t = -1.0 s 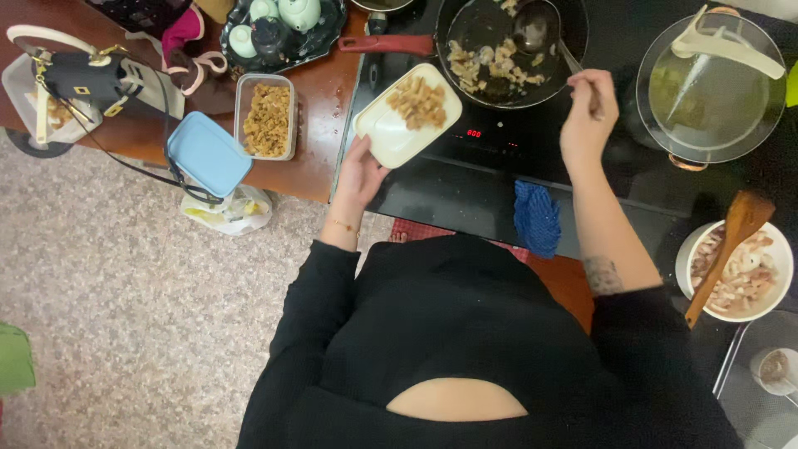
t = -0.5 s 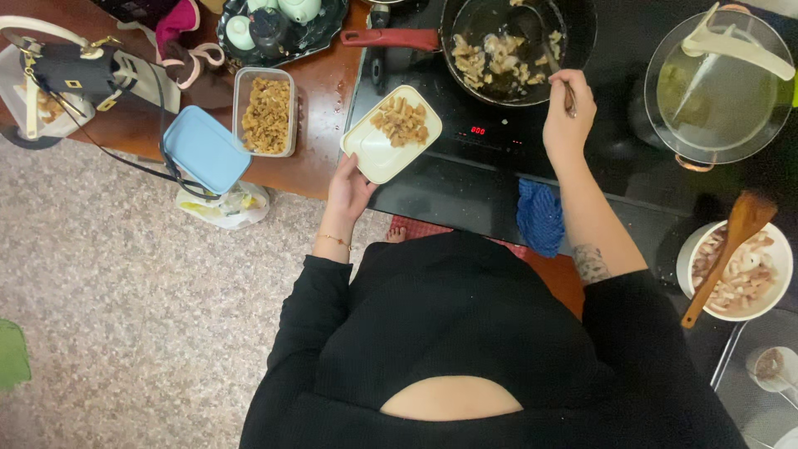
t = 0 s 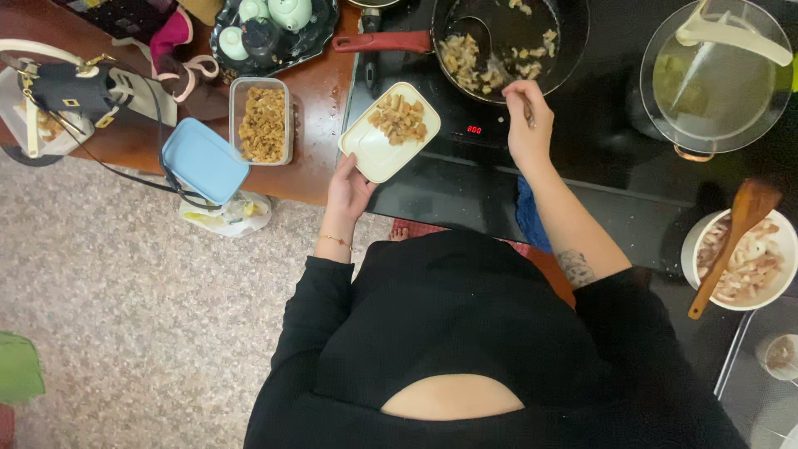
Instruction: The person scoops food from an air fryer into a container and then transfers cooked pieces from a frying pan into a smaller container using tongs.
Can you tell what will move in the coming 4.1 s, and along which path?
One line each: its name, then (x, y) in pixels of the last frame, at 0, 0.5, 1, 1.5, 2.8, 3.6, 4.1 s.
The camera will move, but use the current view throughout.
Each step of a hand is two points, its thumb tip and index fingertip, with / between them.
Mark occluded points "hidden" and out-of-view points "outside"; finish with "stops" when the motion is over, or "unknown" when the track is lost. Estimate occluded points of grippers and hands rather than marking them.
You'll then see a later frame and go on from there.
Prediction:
cream rectangular dish: (389, 131) (395, 127) (400, 123) (402, 122) (401, 124) (441, 99) (436, 93)
metal ladle with wooden handle: (496, 67) (498, 99) (492, 111) (491, 112) (504, 79) (508, 78) (494, 97)
scoop of fried meat pieces: (460, 57) (466, 74) (468, 77) (468, 77) (457, 53) (446, 73) (437, 75)
left hand: (357, 153)/(359, 135) (359, 143)/(362, 127) (364, 139)/(368, 125) (366, 138)/(370, 123) (368, 145)/(372, 126) (407, 105)/(411, 90) (394, 107)/(400, 88)
right hand: (513, 94)/(503, 98) (502, 146)/(500, 140) (485, 171)/(485, 164) (482, 173)/(483, 165) (549, 92)/(542, 93) (569, 97)/(553, 109) (513, 160)/(503, 157)

